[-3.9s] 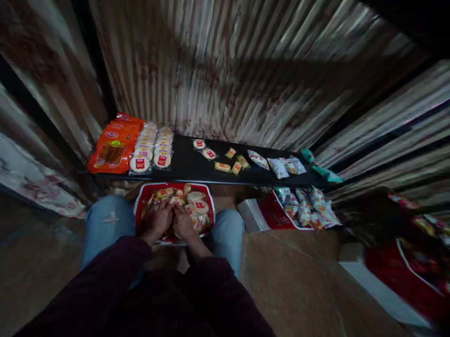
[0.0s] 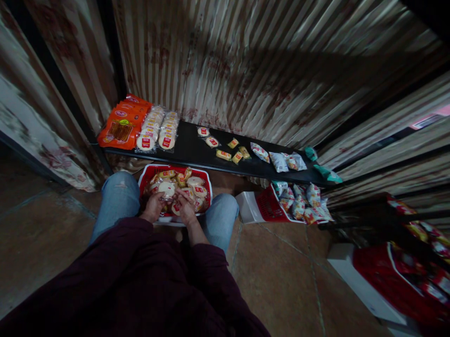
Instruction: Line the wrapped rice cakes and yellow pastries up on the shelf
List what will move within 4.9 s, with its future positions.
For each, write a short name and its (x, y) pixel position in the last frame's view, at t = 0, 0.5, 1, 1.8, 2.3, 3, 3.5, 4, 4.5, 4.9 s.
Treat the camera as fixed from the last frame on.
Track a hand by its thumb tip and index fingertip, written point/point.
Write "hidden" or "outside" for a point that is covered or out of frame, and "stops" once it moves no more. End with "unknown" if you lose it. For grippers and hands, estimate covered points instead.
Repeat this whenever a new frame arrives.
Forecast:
round white wrapped rice cake with red label: (167, 190) (173, 191) (175, 190) (172, 188) (168, 177) (168, 163) (168, 154) (168, 147) stops
left hand: (166, 193)/(167, 191) (166, 190)/(171, 188) (173, 197)/(170, 188) (166, 189)/(163, 186) (162, 181)/(160, 178) (159, 168)/(159, 162) (159, 160)/(161, 153) (161, 152)/(163, 143) (165, 152)/(164, 144) (165, 153)/(165, 143)
right hand: (178, 195)/(178, 191) (178, 195)/(177, 189) (174, 196)/(175, 189) (176, 193)/(176, 187) (173, 184)/(176, 178) (173, 170)/(175, 164) (174, 161)/(177, 156) (174, 155)/(178, 147) (174, 152)/(178, 145) (172, 151)/(174, 139)

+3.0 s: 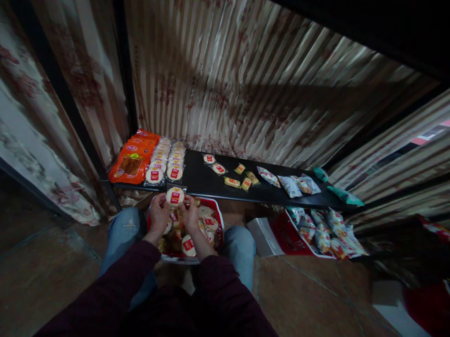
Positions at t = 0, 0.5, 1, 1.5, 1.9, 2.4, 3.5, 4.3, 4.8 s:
round white wrapped rice cake with red label: (175, 197) (175, 186) (176, 179) stops
left hand: (167, 203)/(167, 196) (166, 194)/(169, 186) (169, 185)/(170, 176) (172, 185)/(171, 176) (172, 185)/(172, 175) (172, 185)/(171, 174) (174, 226)/(178, 215) (185, 249)/(185, 235) (181, 242)/(178, 235)
right hand: (181, 204)/(183, 197) (181, 193)/(184, 188) (181, 187)/(185, 178) (181, 184)/(185, 175) (179, 182)/(181, 170) (178, 181)/(181, 170) (192, 217)/(190, 204) (198, 246)/(200, 237) (193, 236)/(194, 230)

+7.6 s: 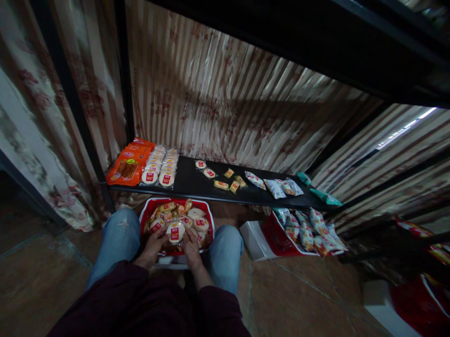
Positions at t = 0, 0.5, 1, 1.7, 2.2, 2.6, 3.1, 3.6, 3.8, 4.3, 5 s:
round white wrapped rice cake with red label: (175, 232) (180, 214) (185, 193) (189, 180) (189, 171) (188, 166) (186, 160) stops
left hand: (171, 234)/(169, 229) (177, 213)/(175, 208) (178, 193)/(178, 188) (185, 183)/(188, 178) (188, 175)/(188, 171) (188, 170)/(189, 167) (188, 159)/(189, 161) (188, 157)/(190, 159) (189, 157)/(191, 159) (189, 157)/(191, 158) (194, 166)/(197, 167)
right hand: (183, 231)/(180, 227) (187, 214)/(184, 212) (191, 192)/(190, 189) (195, 181)/(194, 178) (195, 173)/(194, 170) (194, 167)/(193, 165) (191, 161)/(191, 159) (191, 159)/(192, 156) (191, 158)/(191, 156) (191, 159)/(190, 158) (195, 167)/(195, 164)

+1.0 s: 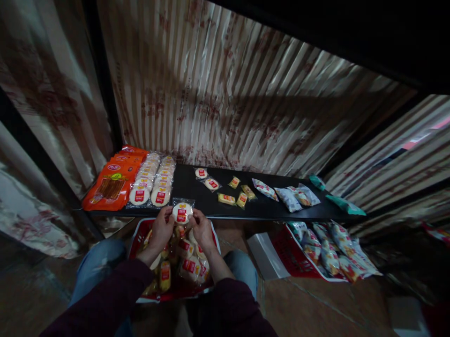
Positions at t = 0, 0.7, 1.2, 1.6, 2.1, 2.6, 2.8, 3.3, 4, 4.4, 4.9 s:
round white wrapped rice cake with red label: (182, 213) (187, 194) (187, 182) (186, 175) (183, 168) stops
round white wrapped rice cake with red label: (201, 173) (201, 173) (201, 173) (201, 173) (201, 173) (201, 173) (201, 173) (201, 173) (198, 174) (193, 187) (188, 208)
left hand: (173, 216)/(173, 209) (182, 200)/(185, 194) (186, 190)/(185, 183) (185, 182)/(186, 178) (185, 168)/(187, 170) (186, 166)/(188, 168) (187, 166)/(189, 167) (187, 166)/(189, 166) (193, 177)/(197, 178) (190, 193)/(196, 192) (186, 222)/(188, 216)
right hand: (189, 216)/(188, 210) (194, 197)/(193, 192) (194, 186)/(192, 182) (193, 178)/(191, 175) (189, 170)/(189, 167) (189, 167)/(191, 164) (189, 166)/(189, 164) (188, 168)/(188, 167) (194, 177)/(194, 174) (192, 193)/(191, 188) (188, 221)/(186, 211)

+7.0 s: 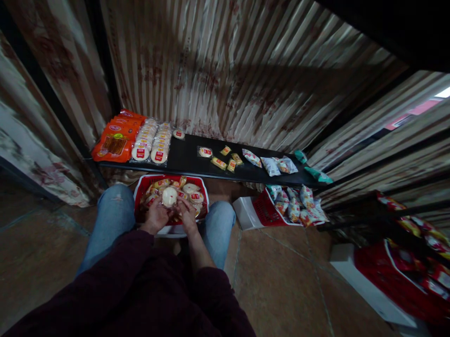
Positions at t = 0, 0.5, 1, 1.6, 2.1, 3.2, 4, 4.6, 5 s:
round white wrapped rice cake with red label: (169, 197) (176, 193) (180, 182) (185, 155) (186, 147) (183, 139) (181, 138) stops
left hand: (163, 197)/(170, 198) (178, 199)/(175, 194) (174, 188)/(173, 183) (178, 163)/(180, 158) (182, 153)/(182, 148) (182, 143)/(183, 142) (183, 144)/(184, 142) (182, 174)/(186, 171) (175, 200)/(178, 194)
right hand: (179, 202)/(177, 198) (180, 197)/(177, 195) (188, 181)/(184, 183) (188, 160)/(189, 157) (190, 153)/(190, 148) (188, 145)/(188, 141) (186, 145)/(186, 142) (185, 173)/(180, 168) (182, 199)/(177, 194)

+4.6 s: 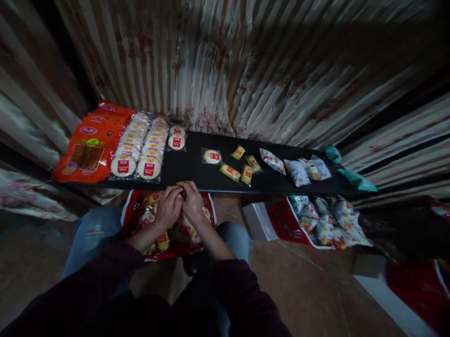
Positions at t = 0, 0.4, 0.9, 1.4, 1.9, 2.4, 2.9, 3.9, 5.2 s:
left hand: (178, 196)/(184, 190) (172, 225)/(176, 214) (172, 227)/(172, 218) (172, 227)/(176, 215) (173, 218)/(174, 206) (172, 212)/(167, 207) (181, 218)/(172, 214) (176, 216)/(183, 219) (181, 224)/(177, 216)
right hand: (183, 193)/(176, 185) (180, 222)/(174, 215) (184, 225)/(185, 213) (182, 225)/(184, 208) (186, 215)/(184, 206) (188, 213)/(191, 203) (196, 212)/(193, 209) (189, 217)/(185, 212) (187, 218)/(183, 213)

